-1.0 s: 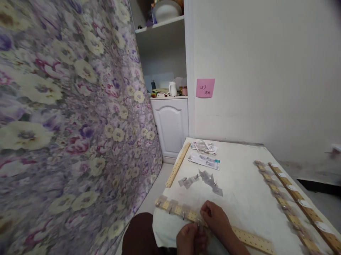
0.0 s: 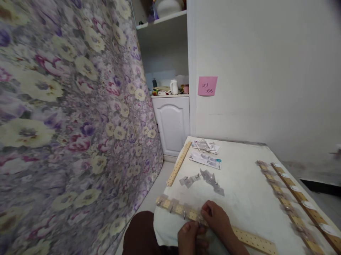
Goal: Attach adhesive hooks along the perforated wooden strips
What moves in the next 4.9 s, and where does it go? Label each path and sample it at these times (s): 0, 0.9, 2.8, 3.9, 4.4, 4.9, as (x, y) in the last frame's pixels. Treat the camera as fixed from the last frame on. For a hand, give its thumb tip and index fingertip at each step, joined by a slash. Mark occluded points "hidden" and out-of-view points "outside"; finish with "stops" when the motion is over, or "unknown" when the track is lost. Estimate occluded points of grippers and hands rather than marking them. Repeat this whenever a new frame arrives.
clear adhesive hook: (220, 191) (220, 191) (220, 191) (219, 189) (224, 189) (230, 229)
right hand: (205, 212)/(205, 214) (204, 212)/(204, 213) (203, 215)/(203, 211) (223, 195)/(221, 188) (226, 191)/(224, 195) (229, 223)/(231, 226)

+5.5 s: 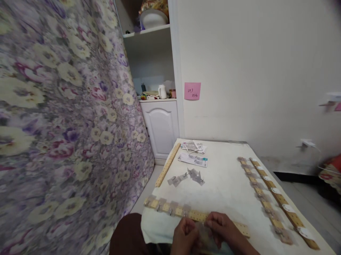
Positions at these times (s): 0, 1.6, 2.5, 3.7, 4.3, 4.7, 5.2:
clear adhesive hook: (202, 228) (205, 232) (200, 219) stops
left hand: (199, 229)/(194, 228) (204, 237)/(205, 237) (198, 218)/(199, 227) stops
right hand: (206, 221)/(208, 228) (207, 227)/(209, 224) (203, 210)/(203, 211) (203, 210)/(203, 211) stops

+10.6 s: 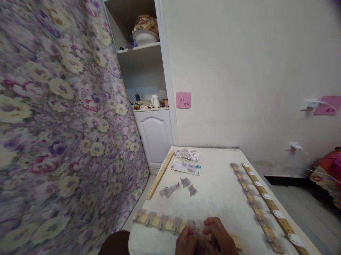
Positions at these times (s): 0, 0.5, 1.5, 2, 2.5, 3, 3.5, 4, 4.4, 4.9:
clear adhesive hook: (198, 229) (206, 235) (203, 244) (208, 238) (206, 235) stops
left hand: (202, 232)/(199, 236) (208, 240)/(208, 242) (201, 240)/(202, 246) (207, 239)/(207, 252) (205, 234)/(205, 246) stops
right hand: (205, 237)/(204, 236) (207, 225)/(207, 231) (209, 238)/(213, 241) (211, 231)/(208, 232) (207, 225)/(204, 226) (207, 225)/(204, 225) (209, 227)/(205, 225) stops

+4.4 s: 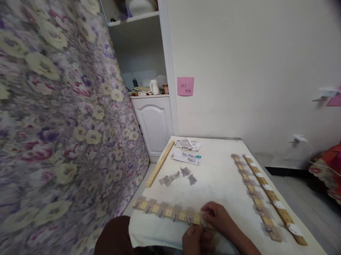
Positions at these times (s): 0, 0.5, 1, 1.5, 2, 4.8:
clear adhesive hook: (192, 180) (192, 180) (192, 180) (192, 180) (192, 180) (217, 203)
left hand: (201, 223)/(203, 232) (202, 221)/(203, 232) (203, 222)/(205, 231) (201, 221)/(204, 232) (199, 223)/(204, 231) (209, 221)/(211, 212)
right hand: (207, 216)/(202, 212) (207, 217)/(203, 212) (207, 218)/(203, 214) (207, 218)/(202, 211) (225, 206)/(221, 207) (222, 201)/(220, 197)

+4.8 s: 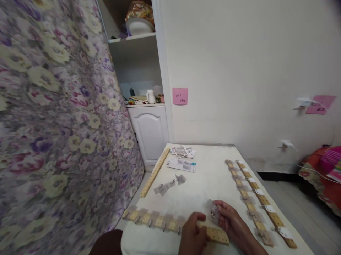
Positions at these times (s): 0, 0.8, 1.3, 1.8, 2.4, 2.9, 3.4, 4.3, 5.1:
clear adhesive hook: (213, 210) (216, 207) (216, 205) (213, 209) (212, 216) (212, 221) (214, 216) (222, 235) (212, 234)
left hand: (204, 229)/(206, 221) (201, 200)/(205, 207) (192, 194)/(196, 196) (203, 207)/(209, 198) (208, 215)/(208, 217) (210, 218)/(214, 222) (208, 214)/(211, 214) (225, 245)/(222, 250) unknown
right hand: (217, 207)/(215, 204) (220, 205)/(218, 203) (220, 204)/(218, 203) (217, 206)/(216, 207) (218, 207)/(216, 212) (212, 221)/(214, 222) (217, 212)/(220, 218) (221, 228)/(223, 230) (212, 223)/(212, 224)

